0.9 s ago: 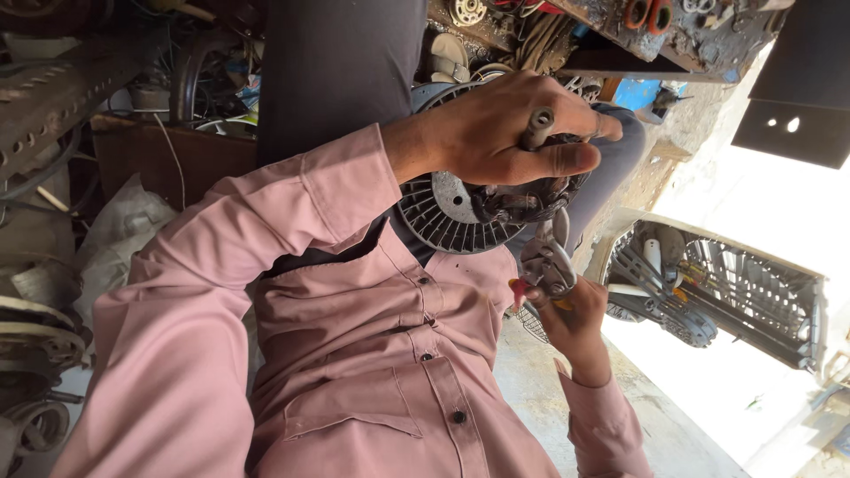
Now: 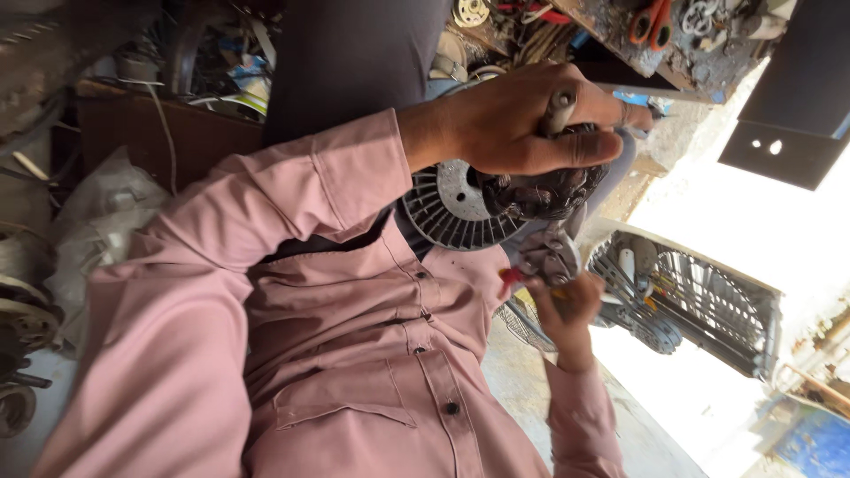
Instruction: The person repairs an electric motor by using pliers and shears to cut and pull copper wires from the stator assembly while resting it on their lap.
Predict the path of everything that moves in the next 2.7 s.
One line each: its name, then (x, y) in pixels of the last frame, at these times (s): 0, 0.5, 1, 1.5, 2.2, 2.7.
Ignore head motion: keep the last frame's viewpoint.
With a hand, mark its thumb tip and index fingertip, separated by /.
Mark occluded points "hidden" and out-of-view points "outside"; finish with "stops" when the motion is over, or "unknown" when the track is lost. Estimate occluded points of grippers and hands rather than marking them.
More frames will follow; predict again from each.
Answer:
motor stator with shaft and copper windings: (547, 173) (526, 168) (535, 185) (532, 175) (530, 167) (539, 180)
metal shears with red and yellow handles: (552, 263) (535, 239) (528, 257) (535, 257) (517, 235) (526, 253)
left hand: (610, 164)/(643, 125) (577, 193)/(610, 122) (585, 197)/(615, 147) (594, 184)/(584, 161) (583, 185)/(578, 150) (584, 209)/(587, 171)
right hand: (529, 277)/(536, 260) (517, 256)/(532, 246) (508, 300)/(503, 263) (508, 303)/(503, 267) (501, 264)/(504, 254) (515, 292)/(504, 266)

